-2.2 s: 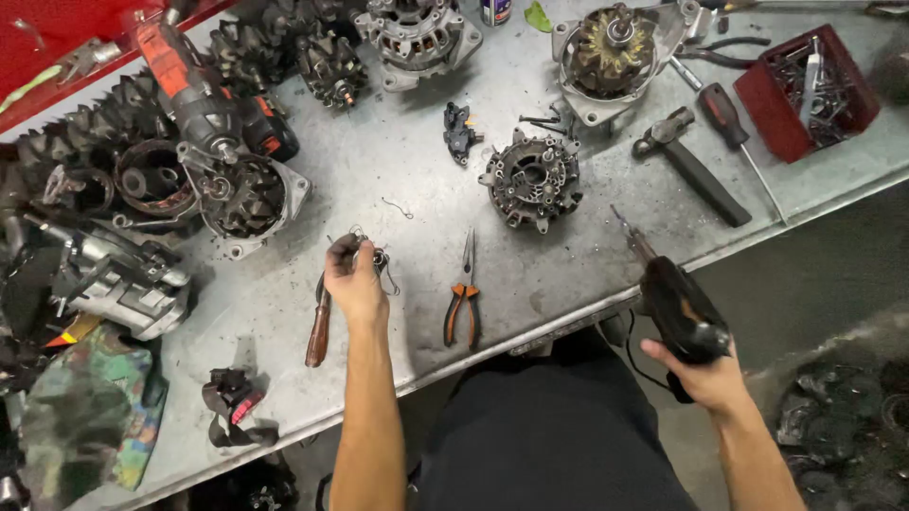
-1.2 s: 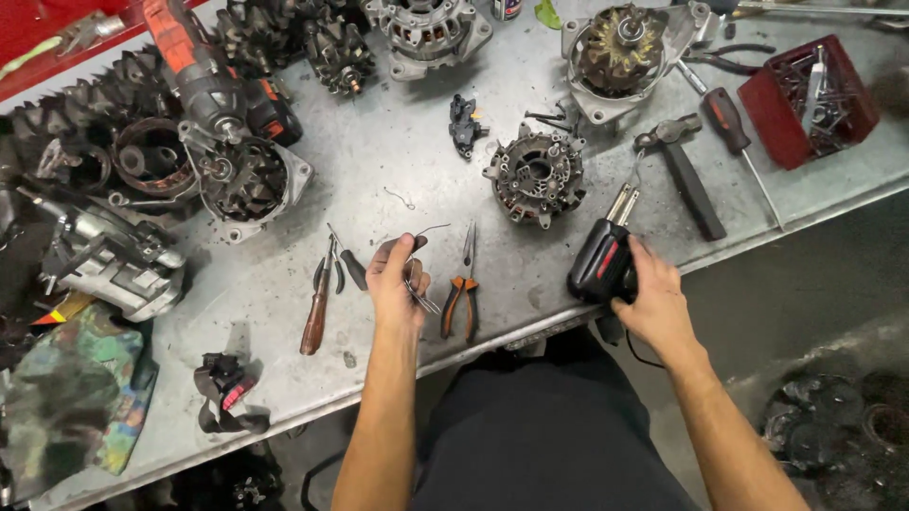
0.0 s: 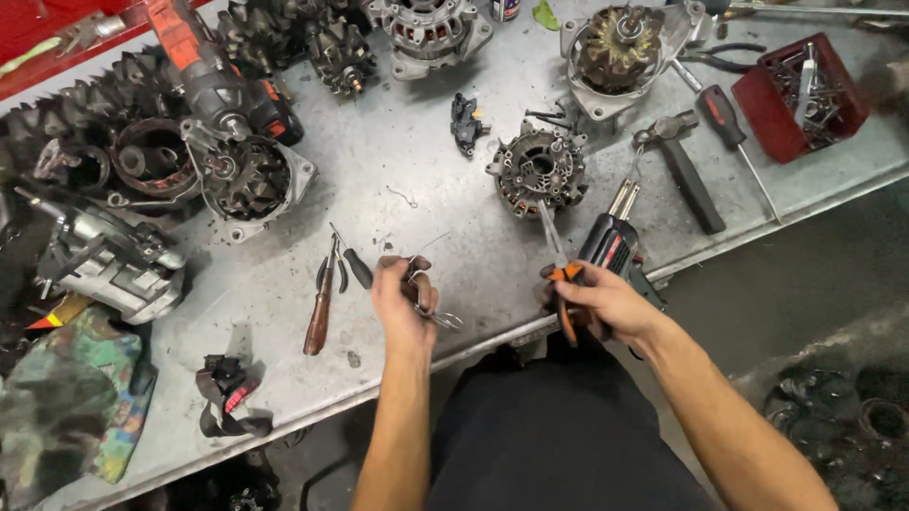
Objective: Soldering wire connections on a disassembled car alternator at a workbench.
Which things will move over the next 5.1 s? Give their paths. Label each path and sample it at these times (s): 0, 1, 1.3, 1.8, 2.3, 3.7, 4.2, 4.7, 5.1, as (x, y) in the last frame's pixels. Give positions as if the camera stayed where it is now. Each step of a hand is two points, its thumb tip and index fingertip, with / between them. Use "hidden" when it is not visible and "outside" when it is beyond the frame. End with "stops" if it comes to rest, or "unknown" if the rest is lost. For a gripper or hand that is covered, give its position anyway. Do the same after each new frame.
black soldering gun: (609, 247) (609, 247) (609, 247) (609, 247) (609, 247) (609, 247) (609, 247) (607, 257) (665, 304)
bundle of solder wire: (425, 298) (451, 287) (460, 245) (456, 240) (452, 234) (513, 263) (461, 278) (458, 288) (457, 273)
orange-handled needle-nose pliers: (564, 271) (600, 209) (593, 213) (596, 220) (575, 270) (500, 291) stops
left hand: (403, 261)/(401, 267) (441, 252)/(438, 261) (489, 238)/(463, 239) (550, 232)/(500, 194) (464, 227)/(445, 218) (511, 264)/(514, 259) (452, 257)/(465, 255) (455, 251)/(462, 276) (451, 242)/(464, 237)
right hand: (548, 290)/(558, 269) (626, 219)/(619, 197) (622, 227)/(615, 211) (626, 240)/(622, 228) (593, 300)/(589, 269) (595, 223)/(602, 223) (622, 280)/(648, 240) (611, 305)/(631, 258) (640, 353)/(667, 301)

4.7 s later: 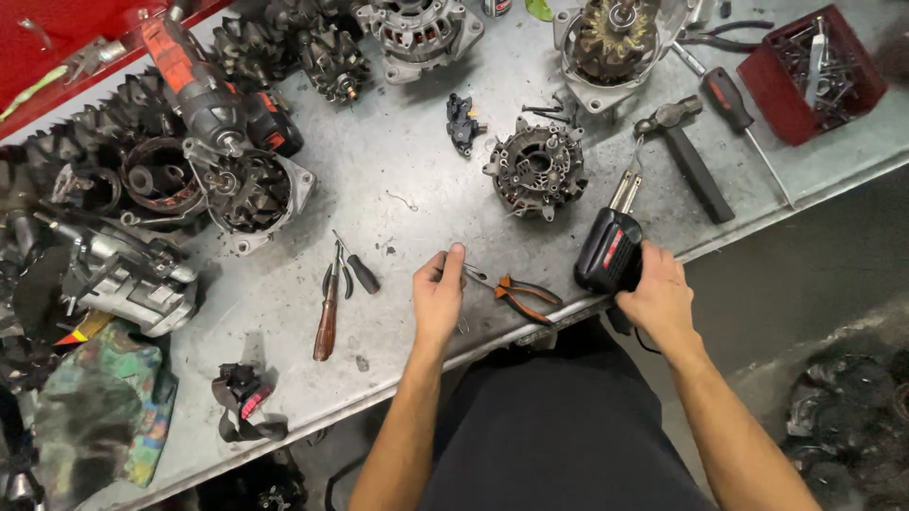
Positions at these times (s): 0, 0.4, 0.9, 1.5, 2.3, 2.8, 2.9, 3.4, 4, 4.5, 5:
black soldering gun: (609, 250) (667, 297) (750, 322) (679, 303) (648, 292) (649, 290) (651, 289) (652, 287) (655, 286) stops
bundle of solder wire: (462, 287) (460, 272) (452, 251) (452, 246) (451, 240) (453, 239) (453, 239) (454, 238) (454, 237) stops
left hand: (458, 249)/(466, 274) (452, 241)/(465, 236) (458, 239)/(468, 234) (470, 228)/(468, 229) (474, 217)/(465, 220) (475, 217)/(467, 218) (475, 217)/(468, 219) (475, 216)/(468, 219) stops
right hand: (622, 296)/(641, 247) (652, 345)/(678, 290) (686, 353)/(689, 323) (661, 350)/(647, 324) (635, 336)/(625, 313) (635, 334)/(625, 312) (637, 334)/(628, 312) (636, 333)/(629, 310) (642, 334)/(632, 312) (648, 331)/(637, 309) (651, 335)/(639, 310)

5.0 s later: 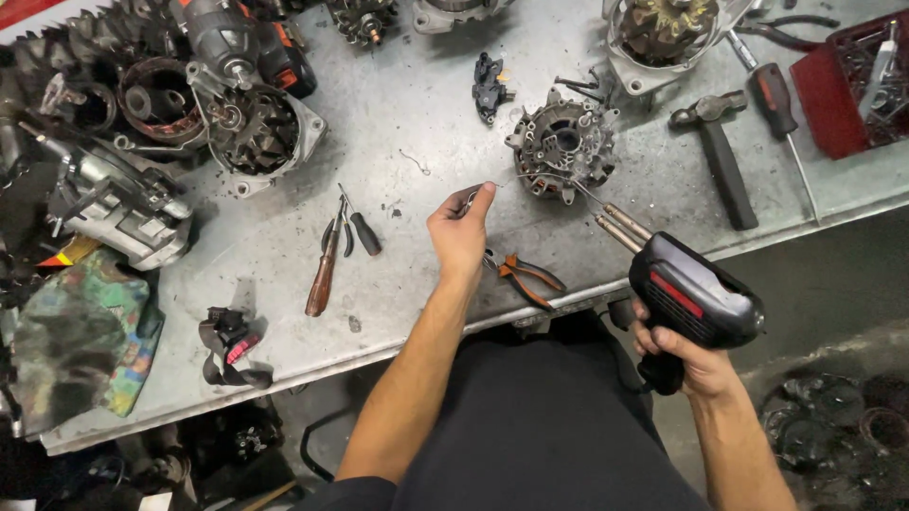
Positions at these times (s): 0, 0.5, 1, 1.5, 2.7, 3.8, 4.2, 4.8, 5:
left hand: (492, 184)/(484, 185) (496, 184)/(487, 184) (498, 185)/(489, 186) (500, 183)/(491, 186) (503, 184)/(496, 186) stops
right hand: (655, 337)/(645, 310) (658, 337)/(646, 310) (662, 337)/(650, 311) (666, 339)/(653, 302) (669, 340)/(651, 311) (674, 343)/(652, 312) (676, 343)/(653, 310) (680, 343)/(657, 310) (673, 342)/(655, 311)

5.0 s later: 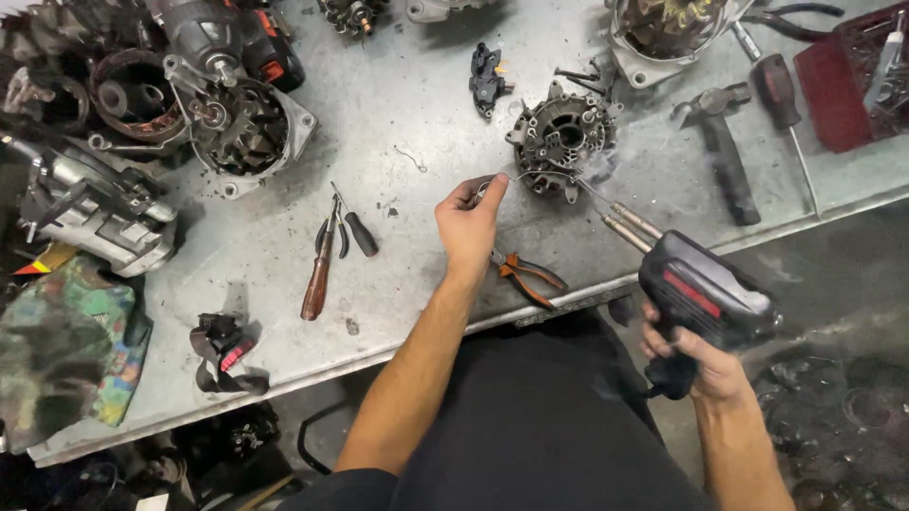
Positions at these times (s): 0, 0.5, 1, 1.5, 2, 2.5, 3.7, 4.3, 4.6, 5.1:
right hand: (673, 340)/(655, 308) (678, 343)/(656, 306) (675, 340)/(657, 300) (674, 343)/(654, 303) (674, 340)/(657, 303) (676, 340)/(658, 302) (676, 341)/(658, 297) (682, 339)/(664, 279) stops

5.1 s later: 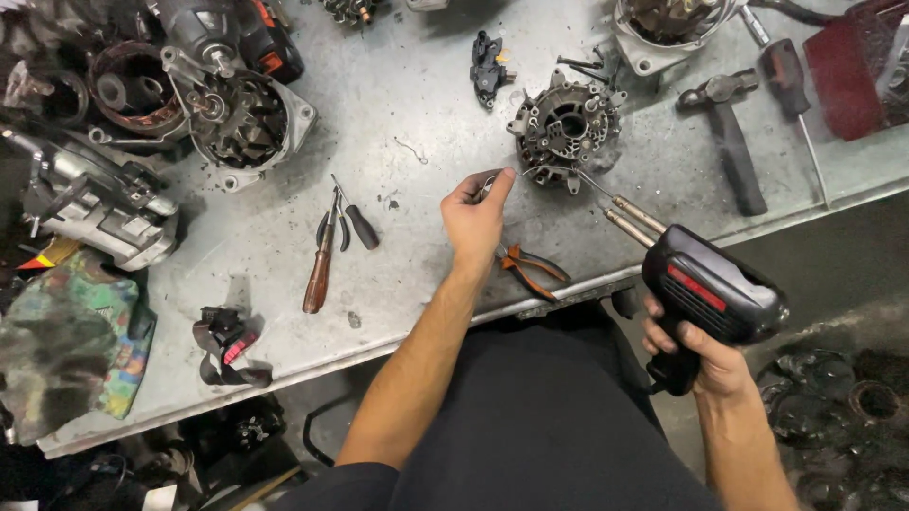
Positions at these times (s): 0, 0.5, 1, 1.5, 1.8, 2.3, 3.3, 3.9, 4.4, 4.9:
black soldering gun: (710, 285) (712, 284) (709, 281) (709, 281) (709, 281) (709, 282) (764, 299) (774, 304) (791, 314) (804, 311)
bundle of solder wire: (484, 186) (484, 186) (485, 185) (485, 185) (486, 185) (487, 186) (438, 172) (456, 200) stops
left hand: (507, 170)/(506, 173) (508, 169)/(505, 174) (509, 168)/(507, 171) (510, 168)/(508, 170) (511, 168)/(508, 170) (511, 168)/(509, 172) (449, 155)/(447, 150) (546, 188)/(487, 131) (591, 190)/(505, 108) (602, 201)/(505, 141)
right hand: (685, 333)/(665, 277) (689, 330)/(668, 275) (685, 329)/(667, 273) (688, 329)/(664, 278) (688, 327)/(666, 273) (686, 329)/(664, 275) (747, 336)/(701, 294) (759, 338)/(709, 297) (775, 349)/(721, 305) (793, 349)/(738, 299)

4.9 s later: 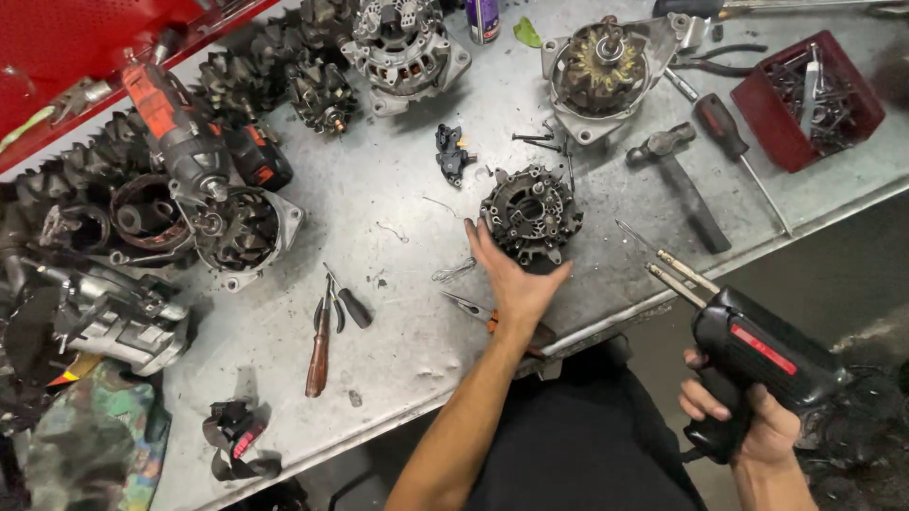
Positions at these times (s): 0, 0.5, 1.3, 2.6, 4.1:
black soldering gun: (764, 349) (776, 361) (768, 372) (788, 401) (701, 373)
bundle of solder wire: (454, 268) (454, 268) (454, 268) (454, 268) (478, 275)
round alternator rear housing with rectifier: (530, 214) (526, 212) (567, 263) (538, 226) (547, 222)
left hand: (571, 262)/(476, 220) (553, 256)/(482, 211) (590, 380)/(421, 369) (560, 275)/(494, 220) (489, 264)/(492, 258)
right hand: (760, 388)/(706, 343) (768, 400)/(715, 356) (754, 417)/(712, 357) (767, 452)/(725, 405) (668, 420)/(650, 379)

